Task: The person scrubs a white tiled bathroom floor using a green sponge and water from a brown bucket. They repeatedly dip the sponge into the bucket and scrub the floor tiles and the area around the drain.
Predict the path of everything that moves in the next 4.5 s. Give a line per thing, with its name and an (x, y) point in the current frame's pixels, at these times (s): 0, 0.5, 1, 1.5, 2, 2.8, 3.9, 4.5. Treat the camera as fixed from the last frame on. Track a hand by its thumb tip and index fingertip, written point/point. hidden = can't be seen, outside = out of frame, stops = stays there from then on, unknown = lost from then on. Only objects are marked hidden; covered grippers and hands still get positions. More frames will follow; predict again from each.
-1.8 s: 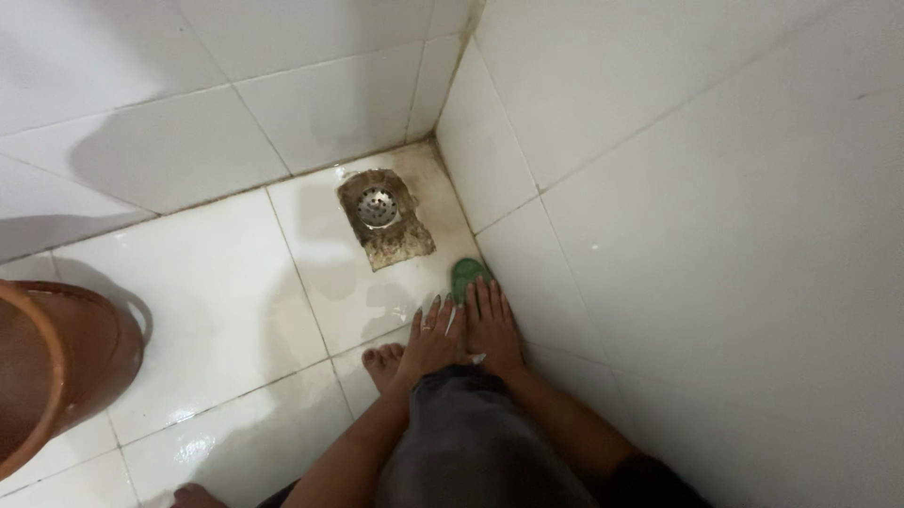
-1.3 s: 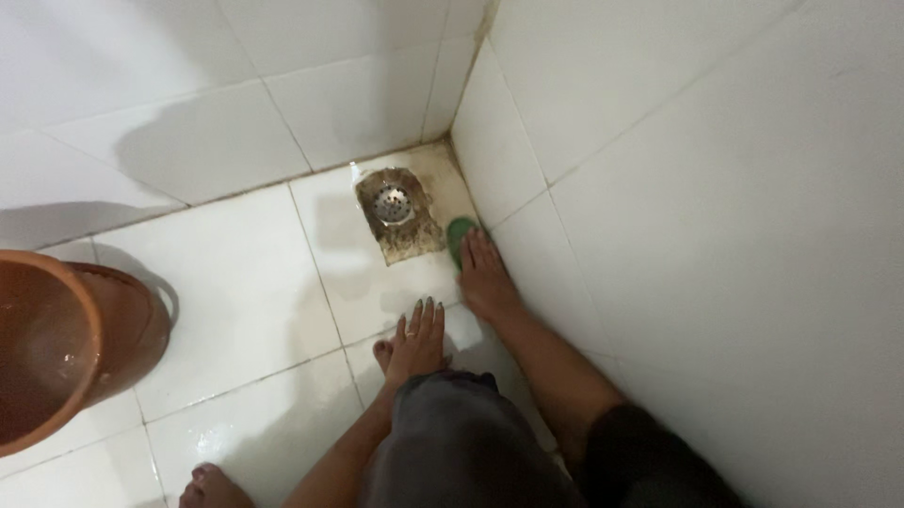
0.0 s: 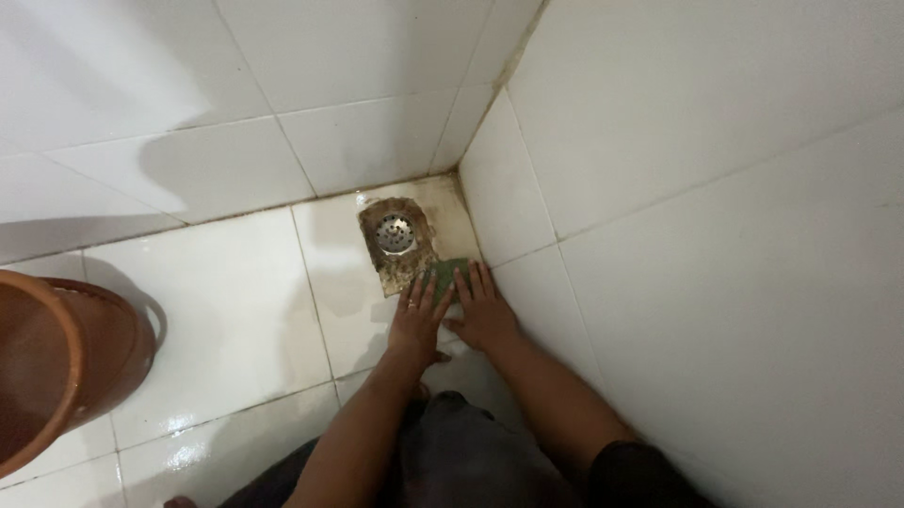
green oval sponge: (444, 279) (432, 341) (434, 337) (412, 349) (437, 330) (445, 262) (463, 257) (456, 230)
left hand: (449, 360)/(448, 285) (428, 397)/(432, 353) (422, 380)/(428, 340) (423, 384)/(426, 347) (419, 379)/(413, 330) (451, 362)/(435, 286) (445, 373)/(428, 301) (435, 355)/(398, 294)
right hand: (445, 324)/(459, 270) (440, 383)/(448, 331) (433, 357)/(453, 317) (402, 314)/(410, 284) (424, 378)/(440, 334) (445, 310)/(442, 259) (433, 278)/(461, 243) (416, 231)/(456, 227)

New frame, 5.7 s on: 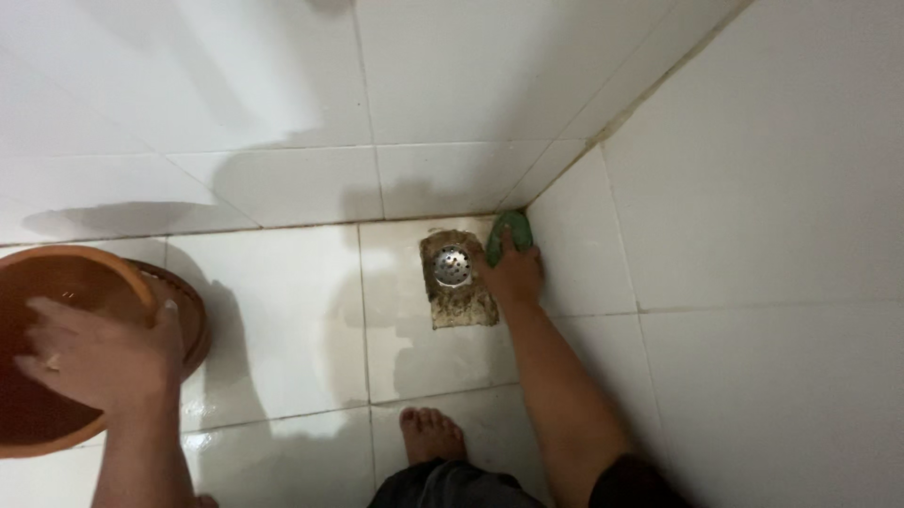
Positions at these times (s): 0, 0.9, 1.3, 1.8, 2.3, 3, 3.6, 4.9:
green oval sponge: (510, 243) (500, 254) (506, 251) (485, 237) (485, 259) (506, 241) (493, 268) (474, 265)
left hand: (168, 304)/(41, 307) (195, 307)/(169, 350) (184, 314)/(173, 336) (176, 311)/(178, 335) (186, 314)/(181, 331) (183, 310)/(175, 338) (185, 307)/(175, 339) (184, 305)/(167, 343)
right hand: (470, 253)/(507, 227) (470, 274)/(497, 240) (469, 270)/(504, 234) (460, 270)/(486, 227) (463, 296)/(482, 250) (469, 251)/(497, 238) (478, 268)/(506, 262) (498, 228)/(514, 222)

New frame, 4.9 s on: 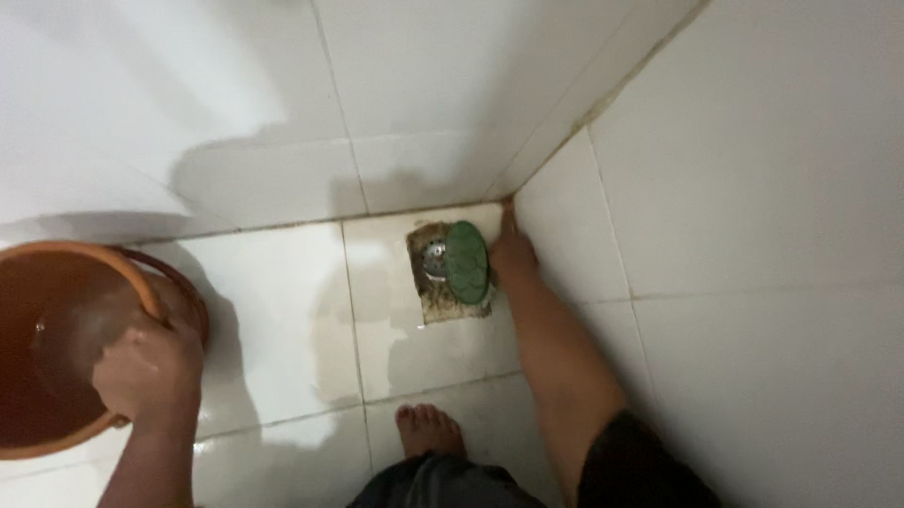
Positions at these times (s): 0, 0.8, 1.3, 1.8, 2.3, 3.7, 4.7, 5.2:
green oval sponge: (468, 262) (468, 262) (468, 262) (460, 255) (497, 225) (476, 226) (423, 225) (406, 237)
left hand: (174, 319)/(159, 359) (165, 325)/(150, 380) (167, 319)/(162, 359) (168, 325)/(115, 339) (440, 345)/(417, 300) (398, 351)/(386, 317) (376, 374)/(356, 336) (371, 374)/(356, 339)
right hand: (490, 221)/(505, 214) (490, 215)/(506, 208) (498, 250)/(515, 240) (430, 292)/(457, 244) (464, 246)/(493, 219) (454, 248)/(478, 219) (386, 250)/(405, 221) (361, 266)/(383, 224)

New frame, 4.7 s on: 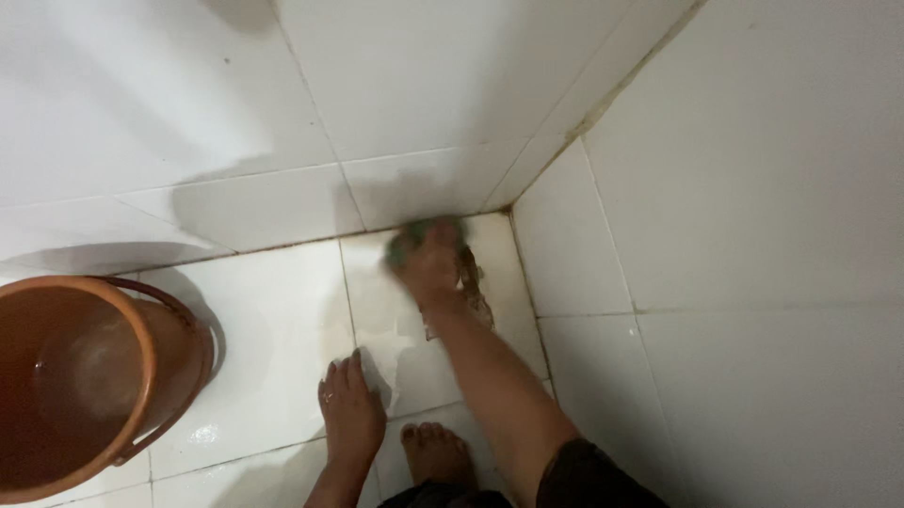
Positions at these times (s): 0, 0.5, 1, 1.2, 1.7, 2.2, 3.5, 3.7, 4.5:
green oval sponge: (425, 241) (408, 253) (501, 285) (511, 325) (511, 325) (514, 302) (525, 394) (518, 383) (450, 396)
left hand: (374, 392)/(355, 353) (369, 392)/(355, 356) (385, 391)/(374, 361) (393, 394)/(386, 362) (391, 389)/(391, 360) (413, 400)/(405, 367) (541, 445)/(526, 380) (552, 465)/(533, 389) (500, 457)/(460, 391)
right hand: (387, 265)/(407, 236) (361, 281)/(385, 239) (467, 317)/(481, 262) (500, 330)/(515, 301) (601, 488)/(605, 461) (484, 320)/(505, 285) (505, 415)/(513, 375) (508, 425)/(518, 384) (460, 451)/(451, 405)

